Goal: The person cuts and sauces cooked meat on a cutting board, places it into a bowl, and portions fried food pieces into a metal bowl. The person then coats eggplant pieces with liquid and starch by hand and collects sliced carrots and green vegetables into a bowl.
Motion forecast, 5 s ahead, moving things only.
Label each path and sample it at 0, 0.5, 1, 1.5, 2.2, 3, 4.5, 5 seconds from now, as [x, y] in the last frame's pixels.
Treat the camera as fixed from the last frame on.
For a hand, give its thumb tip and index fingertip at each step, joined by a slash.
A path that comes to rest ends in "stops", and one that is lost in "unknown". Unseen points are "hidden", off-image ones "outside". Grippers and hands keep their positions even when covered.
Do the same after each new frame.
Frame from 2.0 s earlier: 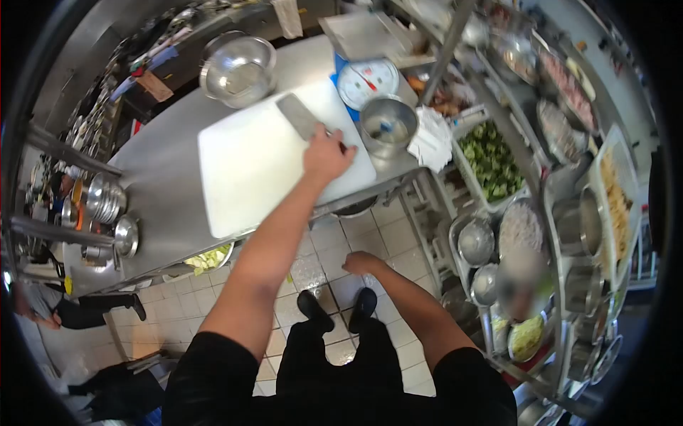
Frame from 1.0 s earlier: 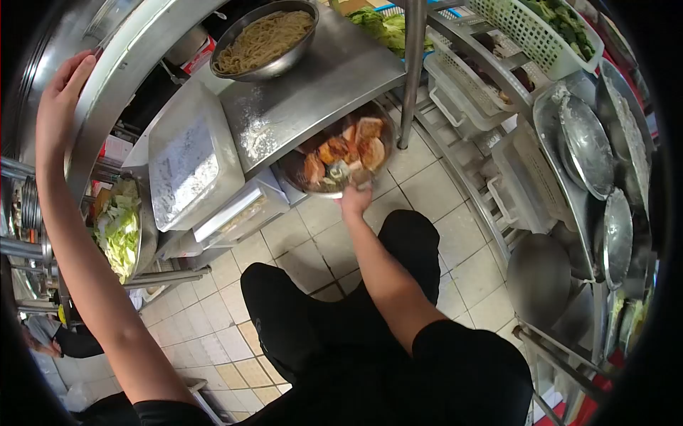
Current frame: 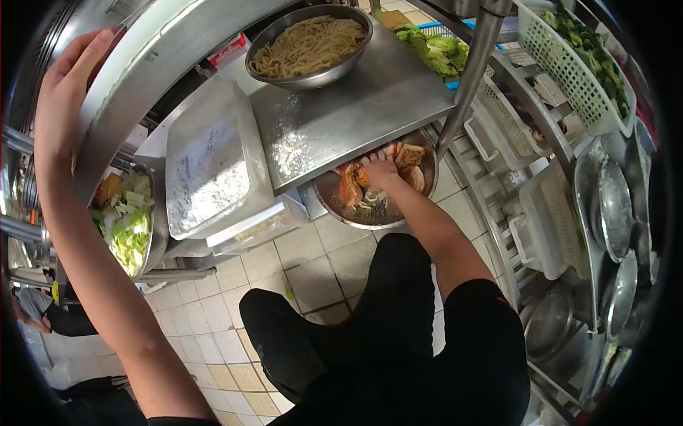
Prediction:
cleaver with red handle: hidden hidden hidden hidden hidden [56, 113] [83, 38] hidden
piece of cooked meat: hidden hidden hidden [394, 177] [398, 174] hidden [58, 36] [49, 47]
left hand: [108, 34]/[117, 38] [106, 33]/[115, 36] [103, 36]/[117, 34] [105, 34]/[118, 32] [104, 46]/[106, 40] [27, 150]/[38, 142] [20, 124]/[56, 45] unknown
right hand: [375, 180]/[371, 164] [386, 191]/[389, 188] [380, 185]/[366, 169] [388, 183]/[377, 167] [412, 161]/[393, 158] unknown

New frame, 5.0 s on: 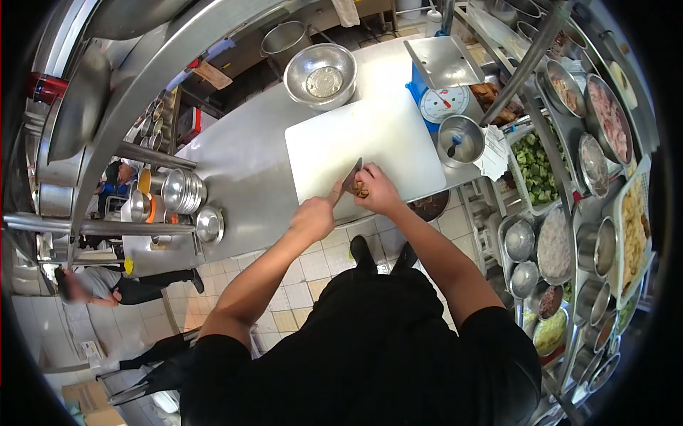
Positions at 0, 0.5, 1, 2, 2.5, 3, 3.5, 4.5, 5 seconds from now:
cleaver with red handle: [349, 182] [358, 173] [372, 179] [341, 167] [315, 158] stops
piece of cooked meat: [359, 187] [357, 184] [357, 182] [358, 183] [380, 190] [469, 208] [473, 185] [475, 161] [439, 181]
blue basting brush: [454, 145] [454, 145] [454, 145] [454, 145] [454, 145] [456, 145] [474, 160] [449, 130] [456, 148]
left hand: [327, 213]/[339, 181] [337, 206]/[346, 178] [351, 216]/[361, 184] [328, 199]/[329, 175] [365, 156]/[359, 149] [460, 143]/[456, 138] [471, 134]/[467, 139] [447, 116]/[444, 118] [190, 189]/[188, 188]
right hand: [360, 197]/[360, 178] [358, 198]/[360, 178] [373, 207]/[378, 185] [369, 201]/[367, 180] [386, 213]/[388, 177] [485, 226]/[490, 199] [506, 197]/[492, 176] [499, 169]/[488, 156] [426, 200]/[422, 186]

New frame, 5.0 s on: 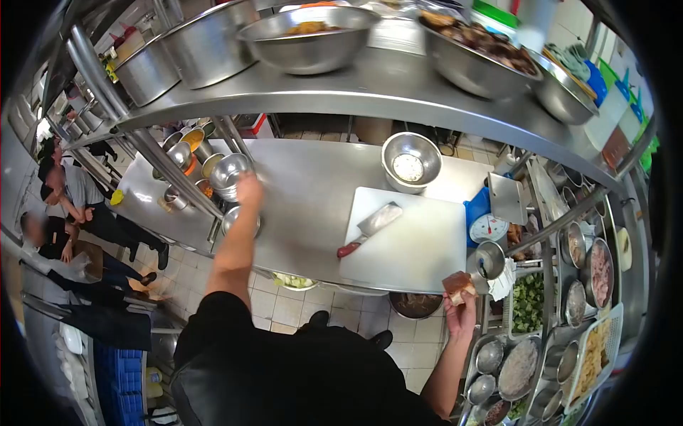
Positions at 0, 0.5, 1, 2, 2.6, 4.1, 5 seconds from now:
piece of cooked meat: [459, 285] [386, 239] [364, 229] [408, 244] stops
small metal bowl: [229, 175] [232, 166] [362, 234] [409, 241] stops
left hand: [254, 182]/[251, 179] [220, 168]/[221, 168] [328, 260]/[330, 259] [375, 270]/[379, 259] [364, 226]/[356, 221] [305, 197]/[298, 187] [227, 148]/[225, 149]
right hand: [465, 291]/[462, 281] [353, 238]/[356, 227] [349, 257]/[375, 230] outside [431, 424]/[437, 425] [431, 424]/[431, 422] [535, 404]/[537, 392]

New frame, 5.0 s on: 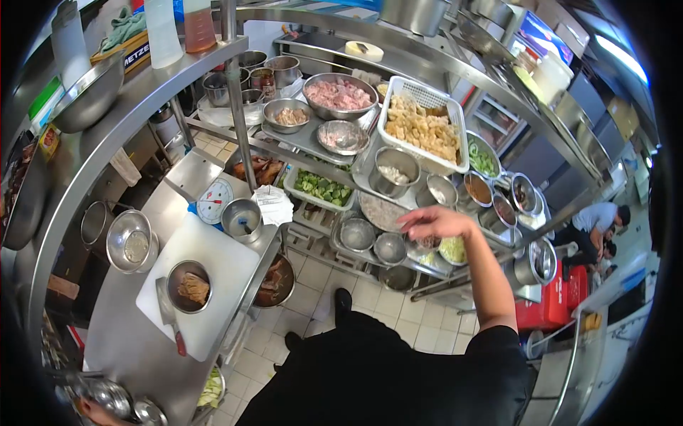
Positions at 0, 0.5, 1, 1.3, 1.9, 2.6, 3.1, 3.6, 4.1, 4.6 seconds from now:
small metal bowl: [110, 397] [322, 165] [401, 110] [402, 110] [403, 108] [408, 106] [405, 111] [403, 111] [407, 106] [412, 112]
left hand: [79, 395]/[81, 395] [315, 210]/[313, 200] [393, 134]/[393, 127] [389, 131]/[391, 126] [391, 130]/[393, 124] [400, 123]/[400, 120] [394, 129]/[394, 125] [393, 134]/[393, 129] [400, 123]/[400, 120] [399, 125]/[400, 114]
right hand: [412, 231]/[401, 222] [408, 87]/[407, 91] [403, 100]/[402, 104] [398, 103]/[396, 103] [403, 95]/[402, 92] [420, 83]/[417, 77] [405, 109]/[405, 109] [404, 113]/[402, 111] [426, 85]/[421, 80] [406, 103]/[404, 95]

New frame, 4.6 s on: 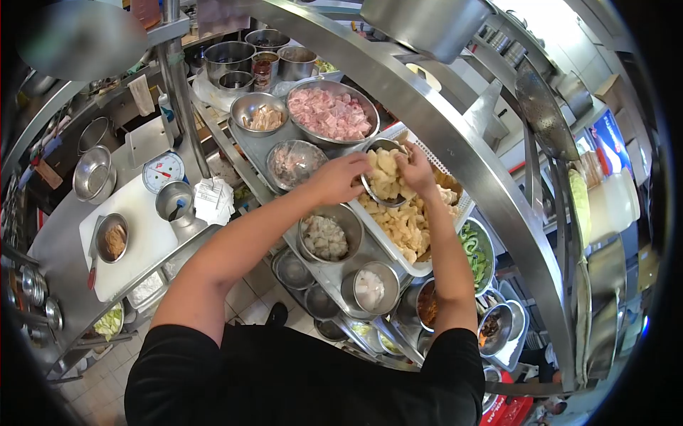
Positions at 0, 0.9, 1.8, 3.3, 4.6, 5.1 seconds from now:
small metal bowl: [386, 173] [375, 148] [350, 134] [327, 136] [337, 150] [327, 151]
left hand: [361, 182]/[369, 167] [350, 143]/[345, 144] [326, 132]/[322, 132] [297, 136]/[295, 135] [305, 150]/[304, 151] [293, 154]/[292, 155]
right hand: [398, 155]/[403, 143] [417, 171]/[424, 165] [423, 155]/[423, 147] [387, 221]/[384, 202] [428, 247]/[431, 216] [430, 239]/[430, 221]

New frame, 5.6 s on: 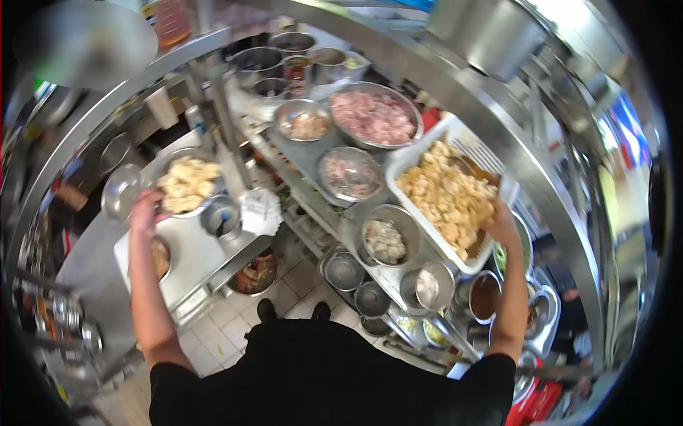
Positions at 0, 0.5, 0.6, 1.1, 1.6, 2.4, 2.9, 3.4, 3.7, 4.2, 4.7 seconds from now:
small metal bowl: [187, 183] [174, 152] stops
handful of fried food pieces: hidden hidden hidden hidden hidden hidden [470, 172] [494, 169] [455, 142] [169, 128] [195, 138]
left hand: [162, 193]/[163, 188] [158, 166]/[161, 168] [158, 166]/[162, 170] [154, 170]/[160, 177] [159, 171]/[164, 175] [162, 171]/[166, 176] [160, 172]/[165, 177] [158, 173]/[164, 176] [157, 173]/[163, 176] [162, 175]/[166, 178] [156, 170]/[161, 175]
right hand: [480, 224]/[487, 202] [486, 174]/[495, 174] [482, 175]/[488, 178] [467, 174]/[463, 181] [468, 169]/[464, 170] [470, 164]/[468, 160] [464, 169]/[463, 163] [488, 161]/[486, 154] [452, 142]/[444, 131] [164, 139]/[169, 129] [174, 117]/[184, 107]

